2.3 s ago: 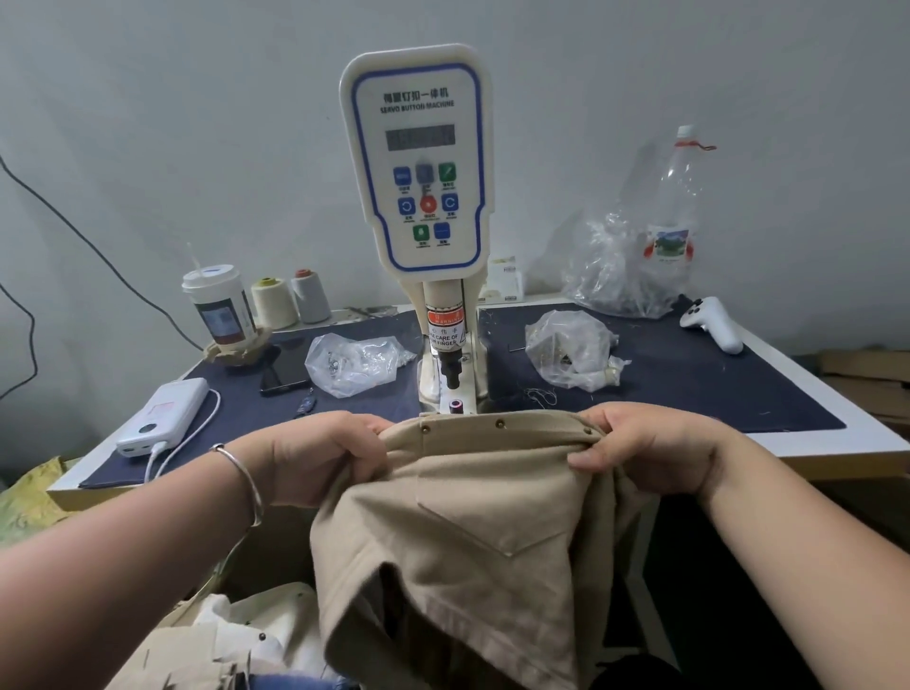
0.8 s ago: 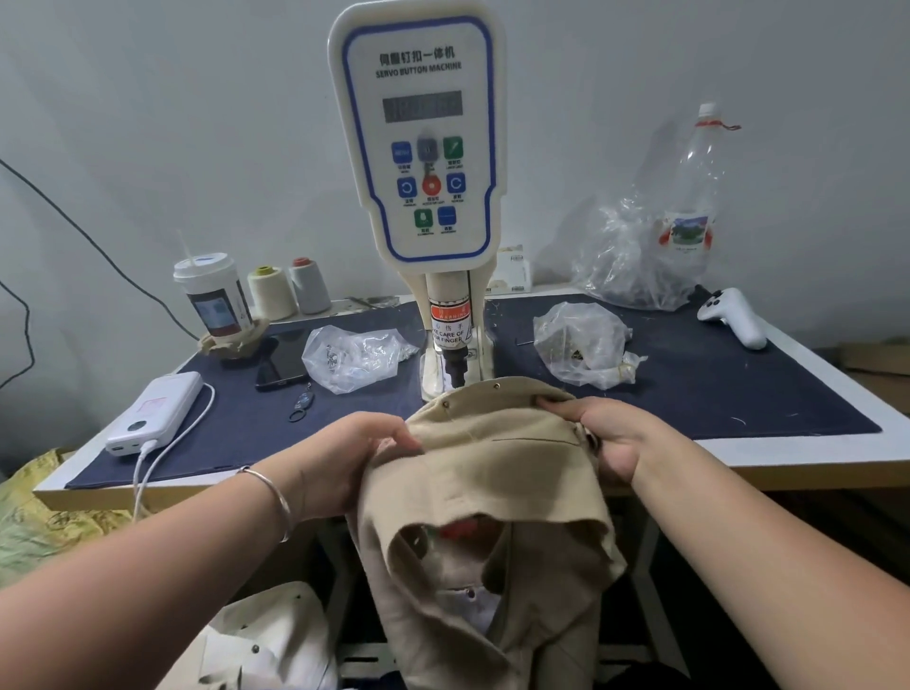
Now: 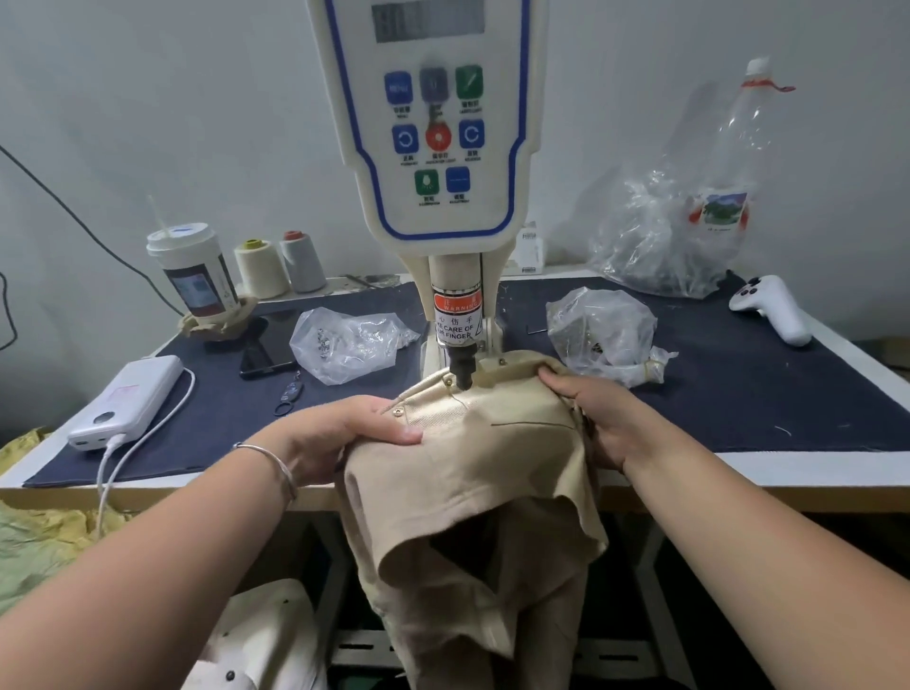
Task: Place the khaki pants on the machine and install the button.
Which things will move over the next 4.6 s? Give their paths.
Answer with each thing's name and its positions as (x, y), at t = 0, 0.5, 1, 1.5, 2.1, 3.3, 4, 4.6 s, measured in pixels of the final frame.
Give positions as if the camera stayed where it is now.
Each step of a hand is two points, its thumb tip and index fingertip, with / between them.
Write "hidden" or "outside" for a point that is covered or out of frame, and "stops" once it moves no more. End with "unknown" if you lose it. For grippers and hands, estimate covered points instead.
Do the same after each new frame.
khaki pants: (469, 505) (474, 489) (480, 491) (482, 498) (483, 503) (481, 506) (481, 516) (460, 556)
left hand: (421, 450)/(436, 439) (411, 408)/(432, 401) (430, 413)/(440, 413) (423, 406)/(433, 411) (417, 407)/(433, 409) (404, 390)/(423, 407) (377, 428)/(419, 410) (417, 448)/(426, 467)
right hand: (528, 370)/(520, 381) (532, 366)/(524, 373) (526, 369)/(536, 375) (529, 370)/(532, 370) (528, 369)/(530, 365) (538, 364)/(511, 382) (555, 402)/(524, 386) (535, 495)/(553, 480)

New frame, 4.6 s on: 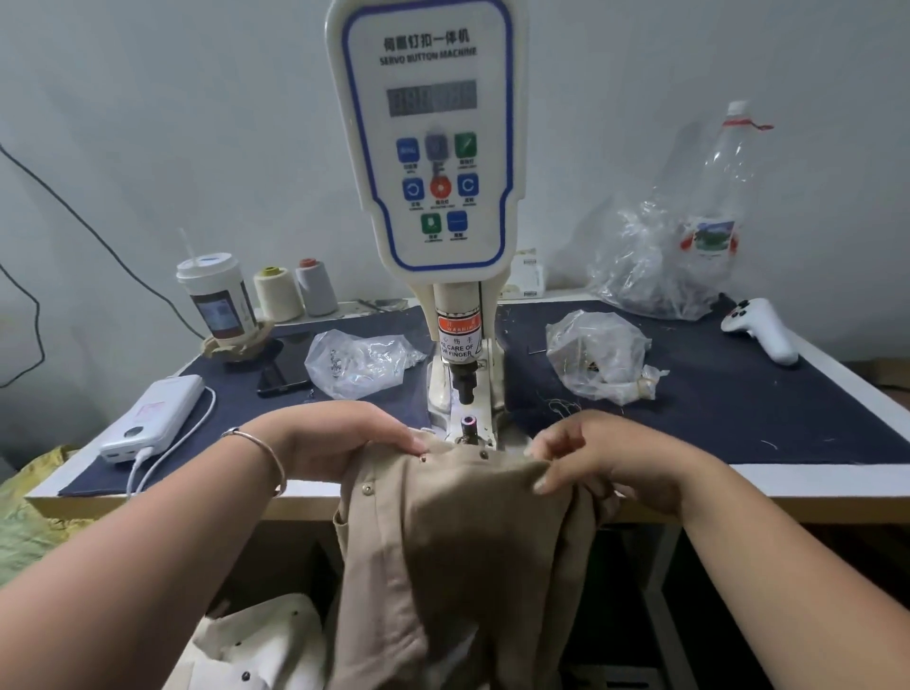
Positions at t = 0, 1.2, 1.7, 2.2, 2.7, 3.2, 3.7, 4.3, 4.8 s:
khaki pants: (462, 555) (484, 578) (507, 557) (496, 552) (485, 528) (479, 526) stops
left hand: (423, 456)/(431, 474) (454, 496)/(484, 491) (474, 427)/(506, 441) (461, 443)/(442, 456) (449, 424)/(437, 433) (446, 430)/(441, 434) stops
right hand: (531, 499)/(546, 485) (554, 447)/(549, 456) (529, 435)/(535, 435) (517, 433)/(511, 425) (506, 417)/(500, 421) (510, 421)/(505, 428) (508, 421)/(502, 429) (509, 420)/(505, 428) (512, 422)/(511, 431)

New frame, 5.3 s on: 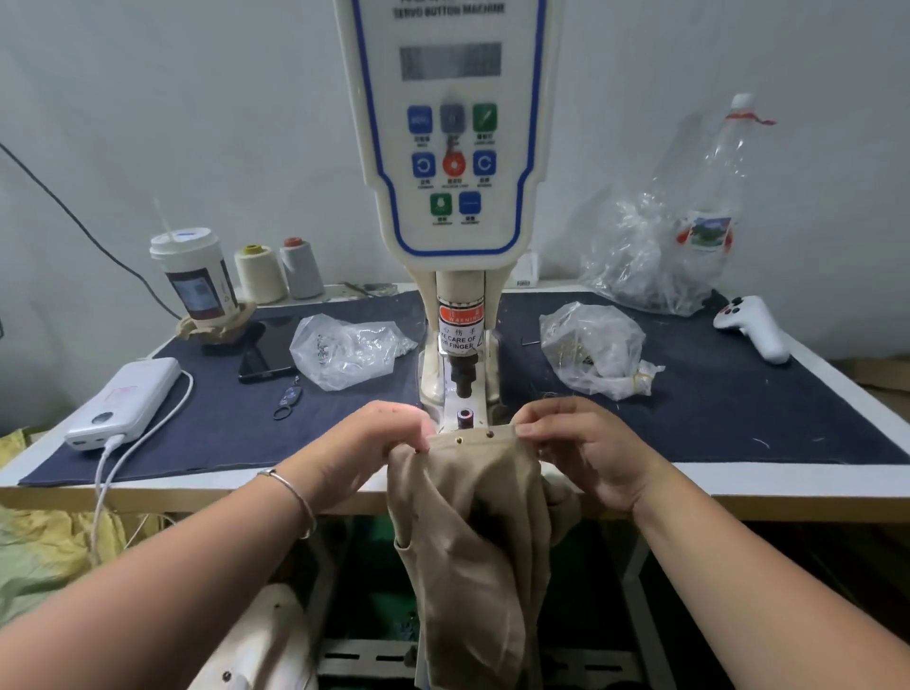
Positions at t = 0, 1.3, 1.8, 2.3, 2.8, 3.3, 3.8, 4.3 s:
khaki pants: (472, 548) (464, 630) (524, 609) (553, 624) (496, 627) (489, 631) (493, 605) (393, 527)
left hand: (424, 445)/(417, 452) (426, 501)/(428, 514) (423, 523)/(449, 501) (564, 579)/(557, 567) (484, 465)/(484, 470) (494, 484)/(481, 492) (450, 493)/(419, 520) (392, 412)/(395, 434)
right hand: (514, 441)/(514, 443) (562, 584)/(535, 554) (510, 467)/(505, 466) (522, 447)/(509, 447) (487, 495)/(475, 469) (489, 514)/(492, 504) (492, 505)/(508, 498) (621, 369)/(600, 366)

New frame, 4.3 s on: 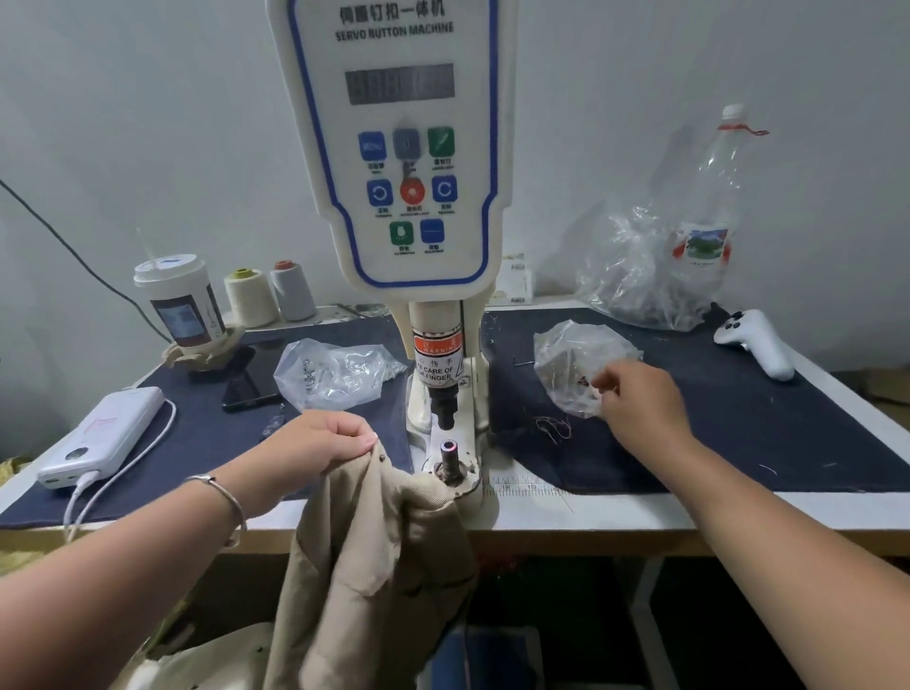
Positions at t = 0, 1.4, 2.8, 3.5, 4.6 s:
khaki pants: (373, 572) (357, 553) (372, 517) (370, 536) (377, 538)
small metal button cap: hidden hidden (498, 431) (453, 431) (447, 431)
left hand: (373, 444)/(376, 469) (357, 440)/(355, 462) stops
right hand: (617, 392)/(594, 389) (577, 386)/(583, 391) (500, 428)/(492, 449) (449, 438)/(449, 443) (447, 443)/(439, 442)

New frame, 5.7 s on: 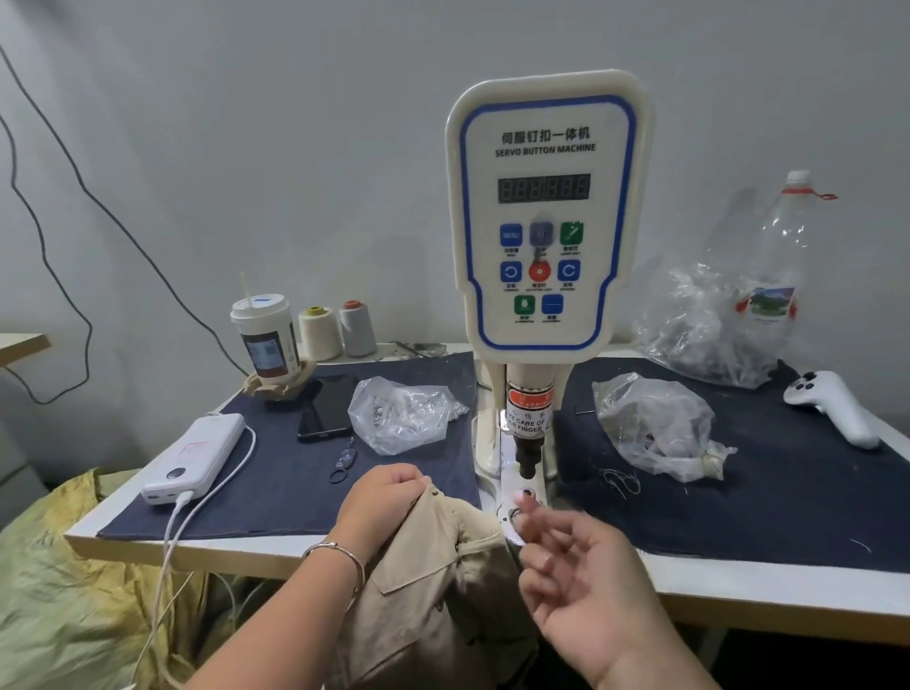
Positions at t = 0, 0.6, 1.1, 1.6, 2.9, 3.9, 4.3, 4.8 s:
khaki pants: (434, 595) (419, 594) (422, 591) (424, 589) (423, 619) (430, 597) (433, 602) (430, 605)
small silver button backing: hidden hidden hidden hidden (378, 416) (658, 507) (656, 502) (530, 486)
left hand: (429, 480)/(423, 505) (425, 475)/(438, 480) (419, 476)/(415, 497) (418, 482)/(405, 500) (422, 475)/(421, 494) (426, 479)/(417, 505) stops
right hand: (522, 516)/(501, 505) (394, 416)/(388, 412) (383, 422)/(380, 414) (384, 417)/(377, 418) (387, 416)/(390, 428) (659, 492)/(660, 503) (653, 495)/(654, 500) (528, 487)/(535, 486)

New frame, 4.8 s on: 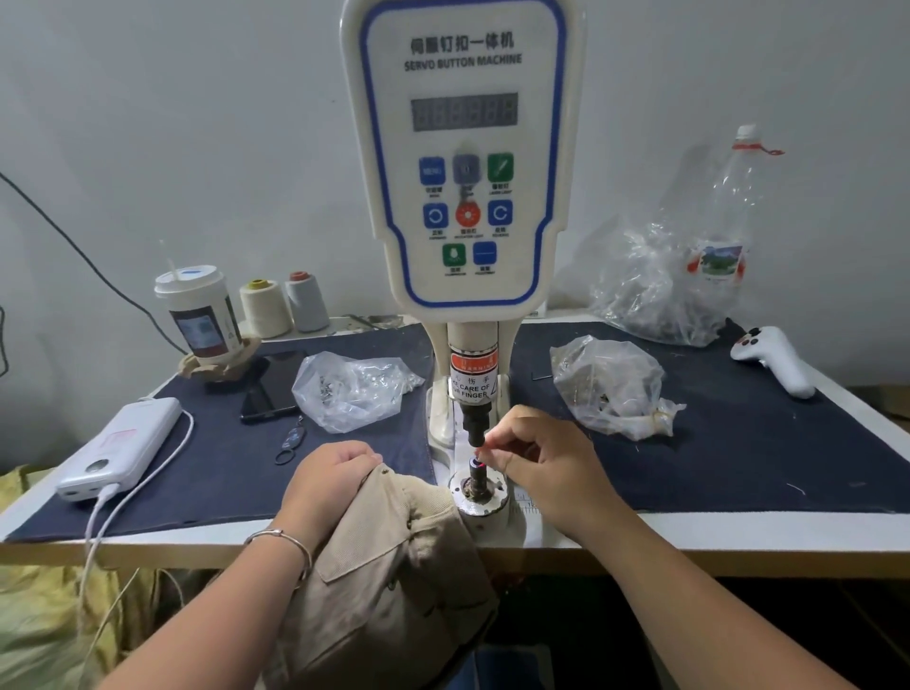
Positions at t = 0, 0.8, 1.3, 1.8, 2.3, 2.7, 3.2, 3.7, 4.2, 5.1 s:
khaki pants: (384, 580) (381, 586) (374, 663) outside (517, 629) (468, 593) (476, 600) (478, 605) (478, 604) outside
left hand: (377, 455)/(366, 482) (380, 452)/(370, 483) (400, 512)/(379, 537) (485, 525)/(467, 564) (466, 513)/(443, 529) (446, 467)/(432, 474) (444, 472)/(436, 477) (444, 470)/(441, 478) (445, 472)/(441, 479) (485, 577)/(478, 585)
right hand: (478, 455)/(484, 454) (481, 455)/(481, 459) (491, 532)/(482, 530) (483, 571)/(491, 587) (507, 479)/(524, 493) (497, 452)/(502, 466) (502, 458)/(490, 466) (503, 459)/(501, 472) (501, 460)/(497, 472) (645, 630)/(625, 630)

